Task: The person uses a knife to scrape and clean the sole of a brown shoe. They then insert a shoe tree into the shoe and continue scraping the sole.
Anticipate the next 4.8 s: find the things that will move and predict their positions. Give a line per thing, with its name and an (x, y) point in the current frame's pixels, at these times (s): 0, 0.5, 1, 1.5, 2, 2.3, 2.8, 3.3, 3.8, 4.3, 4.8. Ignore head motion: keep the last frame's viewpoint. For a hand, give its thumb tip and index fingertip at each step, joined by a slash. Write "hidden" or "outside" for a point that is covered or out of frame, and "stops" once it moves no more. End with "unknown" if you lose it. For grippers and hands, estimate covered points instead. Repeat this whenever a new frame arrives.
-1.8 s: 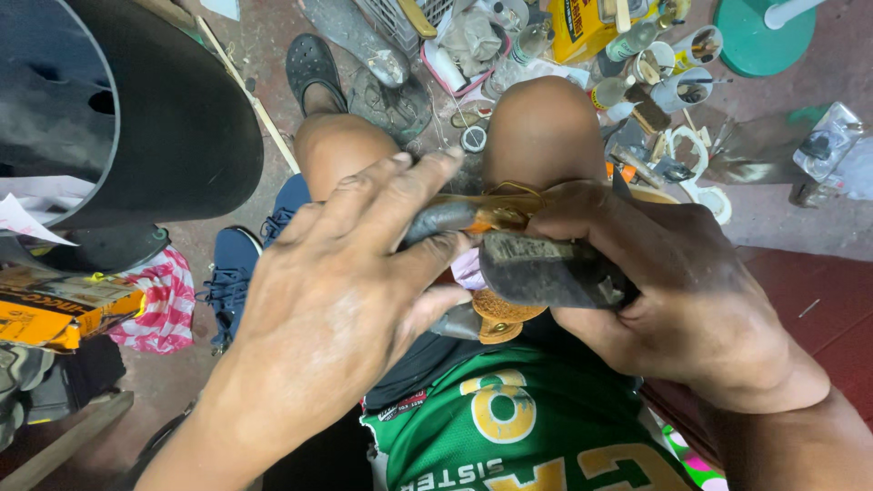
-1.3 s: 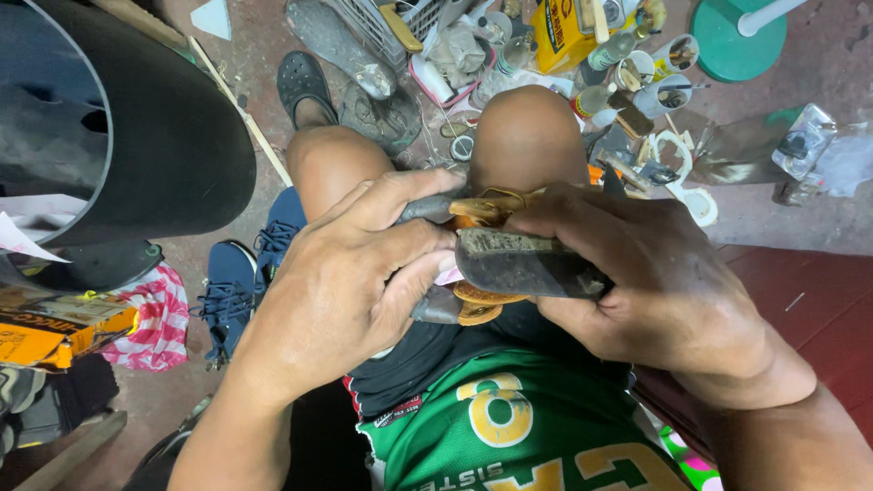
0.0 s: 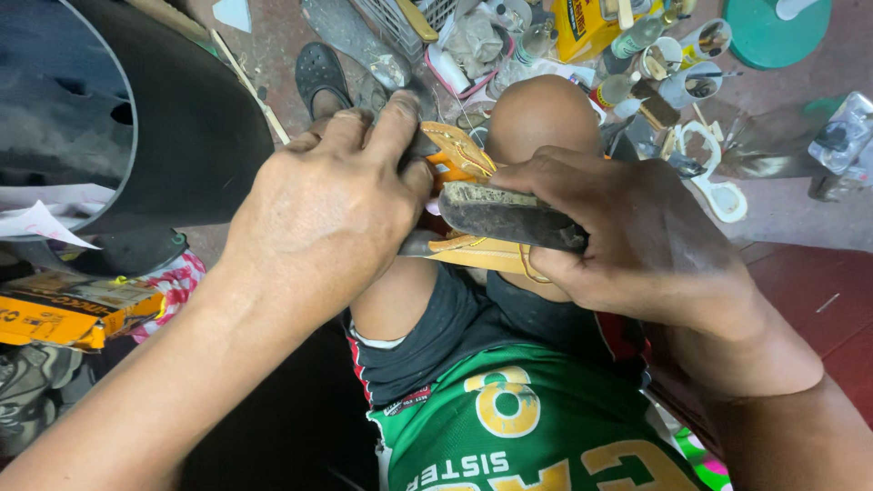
long steel knife: (535, 218) (534, 218) (532, 211) (527, 215) (527, 209) (527, 214) (542, 229) (535, 228) (544, 239) (552, 274) (544, 299)
tan lace-up boot: (505, 198) (510, 197) (525, 200) (542, 204) (544, 201) (548, 198) (535, 204) (533, 209) (530, 228) (520, 239) (509, 242)
small white paper slip: hidden hidden hidden hidden hidden hidden hidden hidden (398, 137) (423, 121) (429, 139)
left hand: (395, 193)/(400, 172) (434, 178)/(422, 108) (422, 172)/(407, 126) (428, 180)/(431, 142) (425, 199)/(440, 159) (430, 188)/(436, 146) (430, 200)/(420, 173) (421, 213)/(415, 189) (358, 136)/(357, 116) (379, 122)/(378, 95) (377, 148)/(395, 105)
right hand: (521, 266)/(503, 174) (533, 261)/(507, 175) (531, 256)/(503, 170) (519, 250)/(497, 171) (520, 246)/(500, 173) (526, 248)/(505, 175) (526, 260)/(512, 187) (520, 260)/(509, 182) (526, 259)/(504, 189) (547, 308)/(515, 245) (543, 336)/(500, 265)

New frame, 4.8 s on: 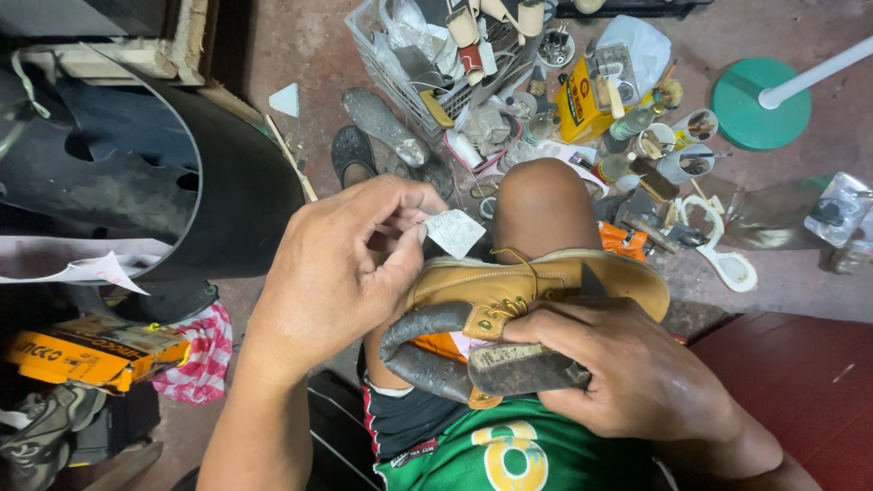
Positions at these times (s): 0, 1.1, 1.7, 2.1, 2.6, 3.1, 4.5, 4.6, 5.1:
long steel knife: (548, 363) (571, 223) (589, 236) (676, 385) (632, 438) (624, 439) (551, 280) (550, 280) (544, 255)
tan lace-up boot: (518, 311) (516, 321) (516, 321) (516, 321) (516, 321) (516, 321) (514, 326) (511, 328) (509, 317)
small white paper slip: (454, 232) (492, 243) (480, 221) (481, 225) (471, 239) (468, 252) (437, 280) (435, 285) (439, 305)
left hand: (414, 237)/(429, 207) (455, 244)/(465, 212) (451, 228)/(460, 201) (447, 217)/(449, 197) (444, 225)/(443, 214) (443, 236)/(442, 224) (416, 265)/(413, 243) (414, 270)/(410, 248) (424, 306)/(418, 279)
right hand: (548, 398)/(510, 331) (519, 256)/(525, 210) (540, 260)/(537, 201) outside outside outside (509, 302)/(509, 278) (508, 305)/(505, 281) (499, 283)/(517, 260)

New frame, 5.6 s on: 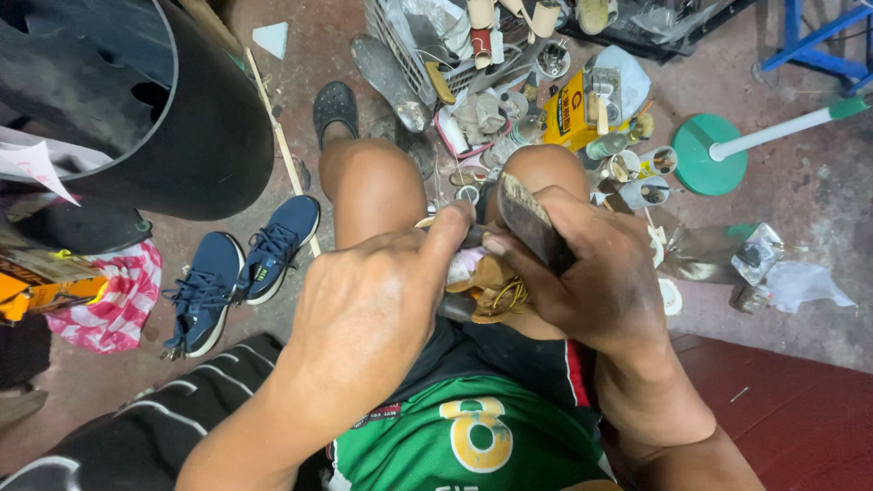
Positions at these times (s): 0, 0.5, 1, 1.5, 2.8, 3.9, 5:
long steel knife: (539, 229) (513, 294) (569, 312) (570, 298) (731, 333) (804, 275) (635, 310)
tan lace-up boot: (498, 280) (506, 267) (521, 273) (525, 257) (505, 269) (733, 181) (703, 266)
small white paper slip: (452, 249) (448, 248) hidden hidden hidden hidden (692, 152)
left hand: (425, 276)/(457, 209) (432, 246)/(441, 163) (453, 269)/(516, 203) (439, 234)/(453, 143) (403, 193)/(405, 186) (707, 145)/(698, 149) (673, 177)/(680, 135)
right hand: (491, 242)/(511, 228) (480, 291)/(466, 240) (580, 328)/(549, 279) (581, 312)/(560, 266) (651, 317)/(661, 311) (849, 270)/(813, 254) (710, 294)/(678, 273)

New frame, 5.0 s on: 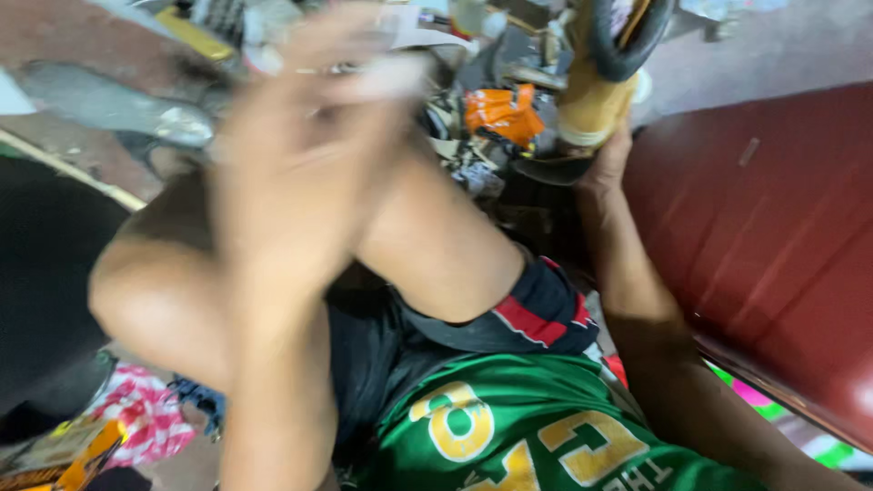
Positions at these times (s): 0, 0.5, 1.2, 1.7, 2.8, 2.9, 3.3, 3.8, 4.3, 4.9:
long steel knife: (562, 169) (569, 188) (569, 160) (570, 137) (290, 274) (263, 281) (306, 248) (414, 244) (456, 299) (421, 322)
tan lace-up boot: (607, 68) (592, 114) hidden hidden (530, 201) stops
tan lace-up boot: (291, 235) (291, 235) hidden hidden (70, 318) (100, 280) (139, 232) (183, 193) (241, 195) (250, 209)
left hand: (385, 128)/(352, 67) (76, 311)/(100, 312) (241, 265)/(241, 265) (249, 269)/(246, 262) (20, 350)/(34, 281) (32, 317)/(62, 248) (55, 300)/(105, 226) (196, 312)/(172, 250) (237, 308)/(218, 251) (215, 305)/(209, 246)
right hand: (627, 100)/(582, 99) (602, 121)/(566, 115) (573, 147)/(559, 146) (566, 99)/(557, 91) (261, 320)/(240, 273) (231, 337)/(197, 288) (270, 305)/(248, 249) (380, 242)/(355, 209) (504, 329)/(445, 316) (436, 359)/(432, 351)

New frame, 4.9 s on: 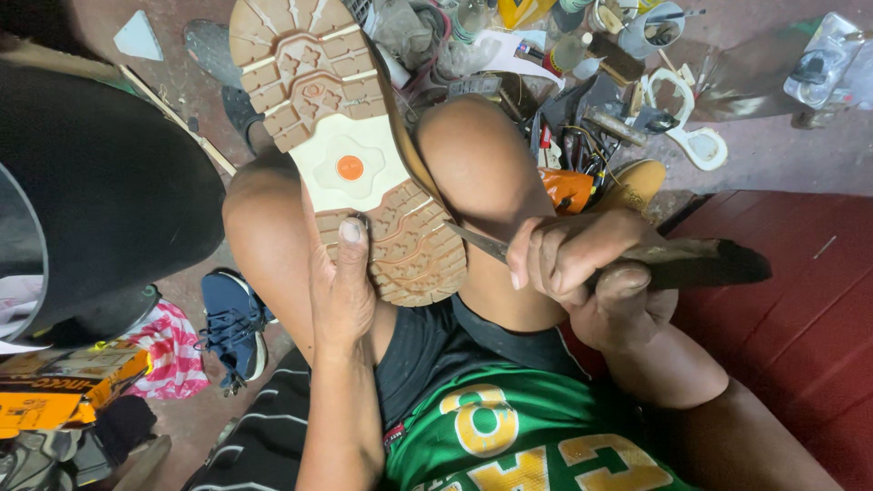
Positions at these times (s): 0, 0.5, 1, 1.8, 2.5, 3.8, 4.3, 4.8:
long steel knife: (600, 266) (596, 262) (589, 265) (592, 274) (582, 256) (466, 356) (450, 345) (461, 344)
tan lace-up boot: (352, 157) (362, 159) (368, 155) (374, 152) (372, 153) (361, 153) stops
left hand: (352, 224)/(335, 174) (360, 222)/(311, 162) (371, 217)/(322, 163) (366, 208)/(320, 152) (383, 217)/(324, 160) (372, 219)/(314, 167) (383, 223)/(318, 172) (375, 220)/(321, 167)
right hand: (652, 290)/(579, 306) (619, 281)/(565, 279) (611, 293)/(567, 302) (606, 295)/(565, 289) (603, 277)/(551, 275) (416, 396)/(429, 356) (410, 372)/(419, 346) (421, 392)/(426, 355)

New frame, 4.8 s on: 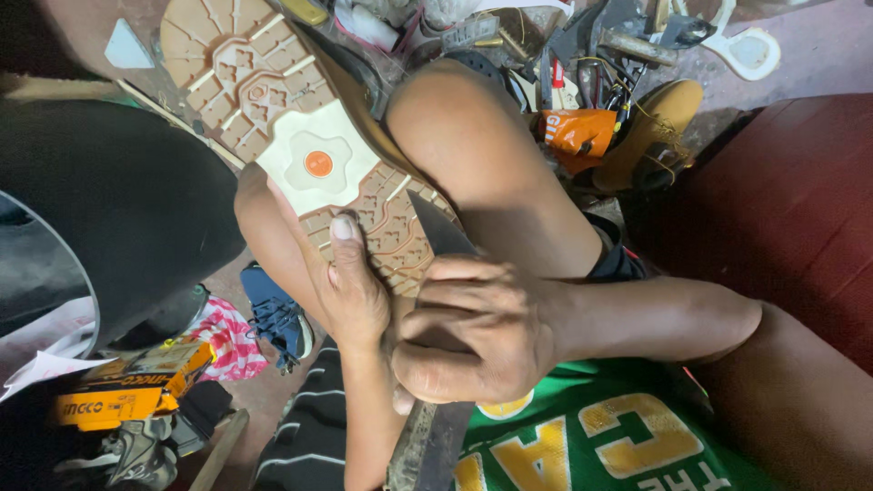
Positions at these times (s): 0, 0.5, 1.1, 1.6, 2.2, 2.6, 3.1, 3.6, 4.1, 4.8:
long steel knife: (443, 348) (476, 354) (590, 227) (587, 213) (536, 220) (564, 225) (555, 201) (524, 344) (477, 352) (484, 353)
tan lace-up boot: (316, 153) (306, 160) (317, 163) (323, 170) (326, 171) (323, 168) (327, 168) (320, 167) stops
left hand: (341, 224)/(279, 177) (337, 232)/(269, 182) (351, 233)/(267, 188) (362, 237)/(269, 203) (366, 235)/(270, 202) (365, 238)/(268, 200) stops
right hand: (408, 405)/(405, 369) (431, 422)/(437, 368) (628, 255)/(553, 252) (616, 233)/(561, 240) (493, 231)/(482, 251) (557, 241)/(547, 265) (530, 225)/(526, 241) (494, 427)/(483, 366) (440, 428)/(443, 368) (438, 433)/(446, 368)

